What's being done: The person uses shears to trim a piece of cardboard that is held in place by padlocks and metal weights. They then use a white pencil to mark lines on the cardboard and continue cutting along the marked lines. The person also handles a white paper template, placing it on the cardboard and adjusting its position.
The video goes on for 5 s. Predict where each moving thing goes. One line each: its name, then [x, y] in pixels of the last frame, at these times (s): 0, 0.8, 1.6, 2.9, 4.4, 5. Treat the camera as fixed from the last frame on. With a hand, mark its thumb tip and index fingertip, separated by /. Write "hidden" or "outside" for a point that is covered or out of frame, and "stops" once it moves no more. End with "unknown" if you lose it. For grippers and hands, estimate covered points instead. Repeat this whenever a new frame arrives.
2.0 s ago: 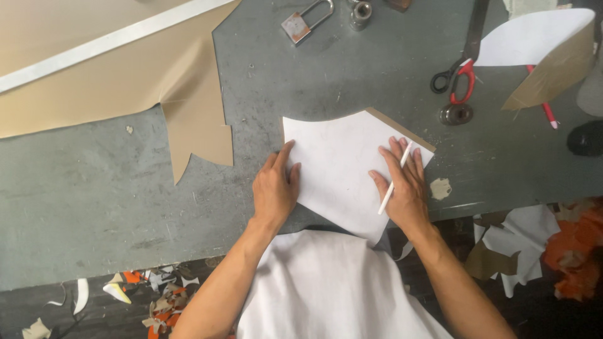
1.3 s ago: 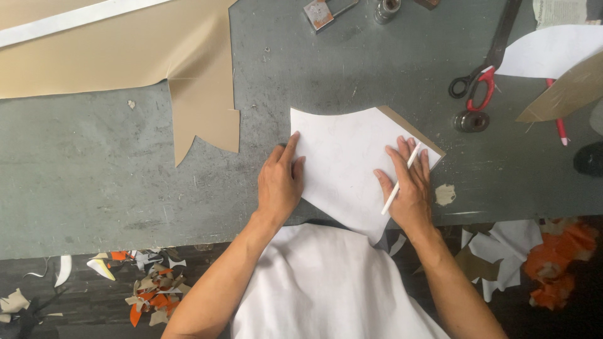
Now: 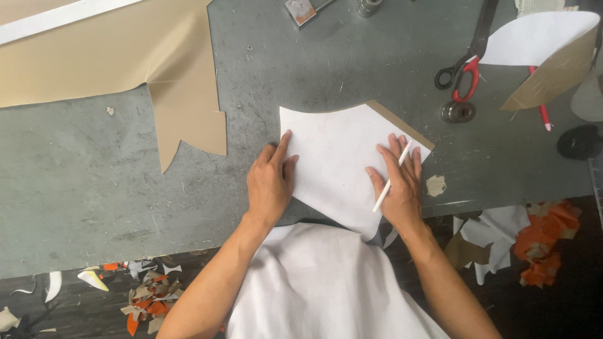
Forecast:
left hand: [294, 159]/[287, 134] [293, 158]/[287, 134] [294, 157]/[290, 132] [294, 157]/[288, 133] [338, 153]/[334, 124] [338, 142]/[334, 119]

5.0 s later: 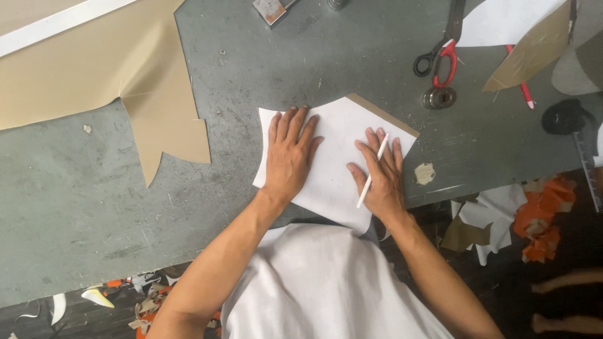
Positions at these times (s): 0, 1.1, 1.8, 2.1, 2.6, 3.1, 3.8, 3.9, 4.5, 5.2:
tan cut panel with white backing: [332, 160] [331, 161] [328, 161] [325, 157] [315, 164] [313, 164] [311, 165] [308, 163] stops
white pencil: [373, 170] [385, 153] [389, 105] [386, 111] [394, 183] [408, 86] [347, 81] [358, 87] [428, 115] [445, 132]
left hand: [320, 139]/[313, 116] [328, 139]/[316, 111] [347, 139]/[323, 113] [345, 141]/[325, 114] [343, 176]/[358, 143] [361, 160]/[363, 143] [363, 158]/[363, 145] [360, 161]/[362, 148] [351, 180]/[367, 151] [351, 178]/[369, 151]
right hand: [349, 167]/[358, 143] [361, 151]/[367, 130] [365, 123]/[367, 97] [367, 128]/[369, 113] [370, 193]/[370, 176] [383, 97]/[378, 80] [343, 102]/[335, 90] [352, 107]/[343, 94] [406, 116]/[401, 103] [424, 135]/[412, 123]

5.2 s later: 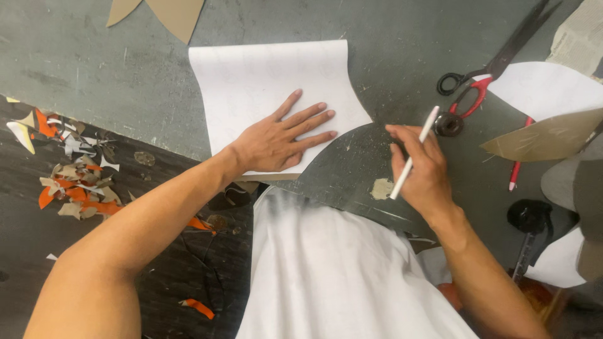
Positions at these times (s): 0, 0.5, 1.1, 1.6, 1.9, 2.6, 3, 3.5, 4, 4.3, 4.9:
white pencil: [415, 153] [515, 140] [490, 104] [466, 34] [463, 25] stops
shears with red and black handles: [490, 73] [490, 73] [490, 73] [490, 73] [497, 71] [500, 86] [489, 125] [402, 171] [415, 181] [404, 173] [402, 172]
left hand: [306, 151]/[337, 135] [318, 145]/[334, 120] [326, 106]/[330, 67] [332, 108]/[331, 68] [331, 108]/[331, 68] [341, 105]/[332, 55] [339, 102]/[332, 52] [335, 100]/[328, 49] [349, 112]/[332, 55] stops
right hand: [395, 147]/[391, 126] [478, 132]/[489, 115] [471, 107]/[469, 74] [478, 51]/[472, 31] [455, 87]/[470, 75] [490, 109]/[526, 67] [443, 170]/[459, 132] [404, 220]/[401, 195] [419, 222]/[419, 202] [404, 215]/[407, 195] [399, 211]/[404, 192]

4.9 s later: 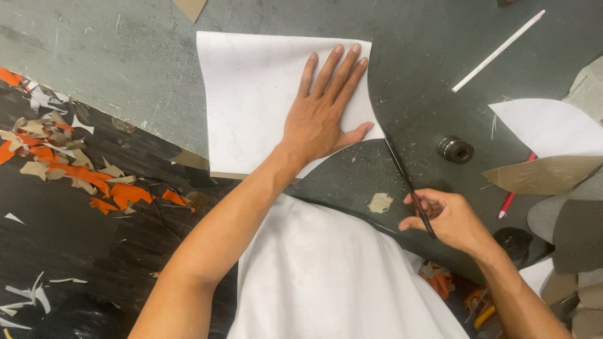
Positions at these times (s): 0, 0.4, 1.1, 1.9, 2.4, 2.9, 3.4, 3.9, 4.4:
shears with red and black handles: [410, 188] [410, 187] [408, 185] [404, 180] [400, 177] [396, 166] [390, 161] [387, 156] [380, 155]
left hand: [371, 126]/[361, 60] [371, 124]/[361, 60] [371, 124]/[362, 60] [372, 125]/[362, 61] [370, 120]/[362, 60] [363, 111]/[364, 60] unknown
right hand: [400, 226]/[407, 206] [401, 226]/[409, 208] [400, 226]/[407, 208] [395, 220]/[403, 204] [387, 216]/[395, 201] [379, 207]/[387, 194] [373, 201]/[381, 190] [366, 194]/[376, 185] [354, 187]/[365, 181]

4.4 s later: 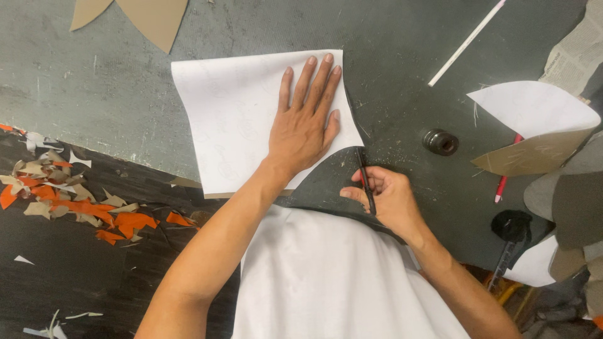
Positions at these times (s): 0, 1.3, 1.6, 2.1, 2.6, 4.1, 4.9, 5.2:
tan cut panel with white backing: [264, 121] [263, 122] [262, 126] [263, 124] [263, 123] [269, 113] [77, 205] [235, 9]
shears with red and black handles: [361, 160] [369, 109] [371, 101] [375, 114] [376, 113] [449, 149] [447, 141] [447, 141]
left hand: [336, 113]/[336, 68] [332, 117]/[335, 69] [332, 118]/[334, 69] [334, 116]/[335, 68] [334, 114]/[335, 68] [227, 99]/[165, 64] [38, 62]/[55, 15] outside
right hand: [343, 193]/[354, 185] [353, 158]/[373, 149] [357, 151]/[371, 143] [368, 162]/[373, 153] [366, 162]/[375, 151] [427, 193]/[461, 171] [463, 156]/[476, 135] [477, 30]/[508, 16]

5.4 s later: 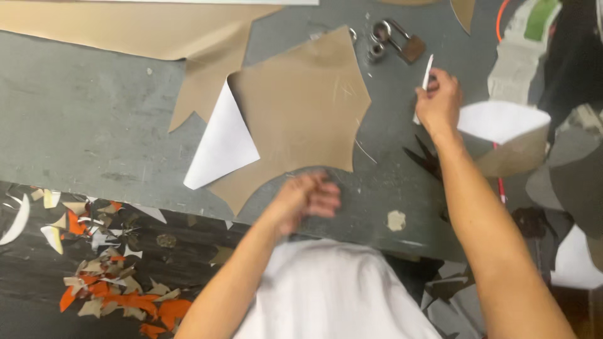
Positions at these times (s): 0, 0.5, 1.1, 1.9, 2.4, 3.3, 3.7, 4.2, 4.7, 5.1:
tan cut panel with white backing: [287, 118] [269, 114] [230, 110] [239, 120] [252, 146] [239, 122] [209, 128] outside outside [177, 15]
white pencil: [425, 85] [369, 116] [272, 156] [277, 161] [296, 180] [276, 161] [262, 138] [220, 103] [197, 47] [189, 16]
long metal ruler: [226, 1] [226, 1] [226, 1] outside outside outside stops
left hand: [312, 166]/[323, 163] [189, 154]/[160, 127] [135, 90]/[131, 70] outside outside [201, 106]/[193, 78] [154, 121]/[165, 126] outside [144, 21]/outside [93, 21]/[96, 10]
right hand: [423, 89]/[436, 68] [375, 115]/[382, 100] [281, 156]/[287, 137] [280, 165]/[284, 149] [287, 188]/[287, 181] [278, 167]/[281, 151] [260, 144]/[264, 126] [229, 108]/[232, 93] [207, 62]/[213, 45] [197, 32]/[205, 13]

